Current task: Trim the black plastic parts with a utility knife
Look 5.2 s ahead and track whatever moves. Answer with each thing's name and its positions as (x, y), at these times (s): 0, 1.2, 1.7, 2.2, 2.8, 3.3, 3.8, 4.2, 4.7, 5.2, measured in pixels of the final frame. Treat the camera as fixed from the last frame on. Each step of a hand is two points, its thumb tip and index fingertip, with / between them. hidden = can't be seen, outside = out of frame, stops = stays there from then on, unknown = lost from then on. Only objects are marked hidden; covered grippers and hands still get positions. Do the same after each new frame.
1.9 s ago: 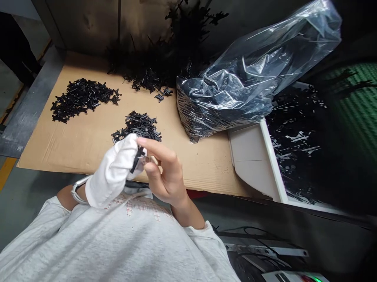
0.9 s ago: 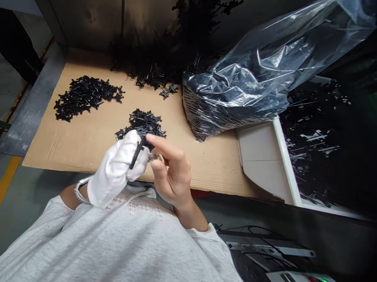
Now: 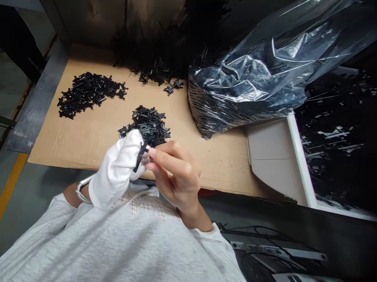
metal utility knife: (147, 159) (145, 160) (144, 160) (145, 159) (173, 162) (177, 144) (168, 148) (161, 156) (167, 156) (152, 156)
black plastic part: (140, 157) (138, 158) (138, 157) (138, 155) (139, 155) (146, 152) (144, 155) (147, 154) (142, 149) (143, 153)
right hand: (145, 161)/(144, 156) (148, 162)/(140, 157) (147, 160)/(137, 156) (145, 158)/(140, 152) (155, 161)/(145, 151) (152, 142)/(154, 150) (165, 157)/(153, 133) (156, 159)/(145, 145) (164, 160)/(146, 145) (149, 162)/(143, 149)

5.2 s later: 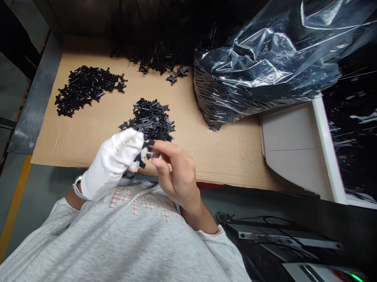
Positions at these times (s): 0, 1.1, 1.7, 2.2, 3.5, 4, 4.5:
metal utility knife: (154, 155) (167, 125) (174, 139) (155, 151) (158, 164) (158, 163) (182, 145)
black plastic part: hidden hidden (148, 145) (151, 142) (151, 159) (149, 161) (146, 159)
left hand: (145, 129)/(135, 154) (93, 106)/(88, 106) (142, 147)/(142, 146) (155, 129)/(144, 162) (152, 139)/(145, 183) (148, 143)/(142, 183) (150, 139)/(130, 176)
right hand: (151, 161)/(143, 147) (154, 125)/(157, 119) (152, 135)/(141, 137) (155, 157)/(146, 123) (153, 170)/(142, 136) (152, 169)/(136, 140) (155, 149)/(140, 147)

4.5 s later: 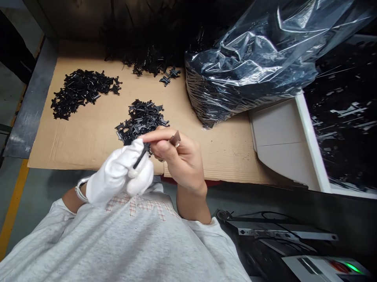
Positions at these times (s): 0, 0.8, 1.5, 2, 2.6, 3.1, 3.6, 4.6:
metal utility knife: (174, 141) (172, 139) (159, 153) (165, 141) (166, 122) (152, 138) (175, 140) (174, 137)
black plastic part: (141, 156) (144, 152) (143, 157) (138, 145) (87, 127) (62, 118) stops
black plastic part: hidden hidden hidden hidden hidden (129, 130) (142, 140) (146, 145)
left hand: (144, 137)/(127, 174) (146, 145)/(134, 155) (149, 144)/(131, 163) (137, 137)/(134, 145) (76, 123)/(77, 126) (124, 126)/(123, 130) (128, 127)/(135, 142) (146, 132)/(129, 163)
right hand: (149, 146)/(135, 145) (152, 139)/(147, 140) (153, 156)/(142, 143) (142, 136)/(144, 143) (153, 121)/(155, 123) (127, 139)/(129, 126) (144, 137)/(147, 142) (143, 138)/(150, 147)

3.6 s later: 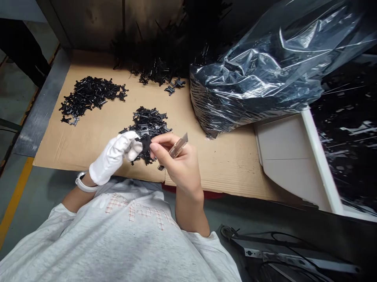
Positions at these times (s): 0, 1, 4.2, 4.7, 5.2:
metal utility knife: (176, 148) (175, 145) (152, 175) (165, 171) (176, 153)
black plastic part: (144, 146) (160, 156) hidden hidden (155, 156)
left hand: (132, 132)/(137, 147) (148, 139)/(130, 168) unknown
right hand: (146, 143)/(149, 148) (146, 144)/(151, 153) (146, 183)/(129, 151) (161, 182)/(148, 147) (153, 152)/(156, 163)

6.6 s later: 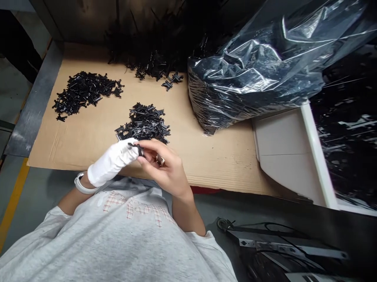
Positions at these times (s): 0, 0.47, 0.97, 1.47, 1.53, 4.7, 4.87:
metal utility knife: (160, 160) (155, 166) (150, 163) (182, 158) (186, 157) (174, 164) (177, 163)
black plastic part: (137, 149) (142, 154) (146, 154) (147, 148) (149, 148) (140, 166) (139, 162)
right hand: (137, 158)/(133, 147) (143, 162)/(135, 145) (145, 167)/(140, 135) (153, 149)/(149, 150) (155, 148)/(151, 151) (133, 166)/(138, 161) (136, 157)/(140, 164)

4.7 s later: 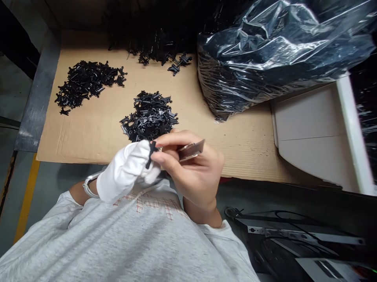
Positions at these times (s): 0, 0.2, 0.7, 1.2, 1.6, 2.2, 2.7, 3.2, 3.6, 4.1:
metal utility knife: (190, 150) (193, 150) (189, 159) (185, 142) (181, 145) (170, 155) (180, 142) (171, 111) (190, 113) (176, 140)
black plastic part: (151, 154) (149, 151) (140, 144) (149, 152) (148, 154) (151, 152) (155, 146) hidden hidden hidden
right hand: (144, 155)/(149, 149) (146, 145)/(150, 153) (158, 160)/(157, 161) (159, 142)/(160, 154) (175, 150)/(160, 127) (162, 153)/(154, 141) (155, 138)/(155, 146) (155, 111)/(158, 118) (168, 109)/(168, 111) (144, 131)/(145, 124)

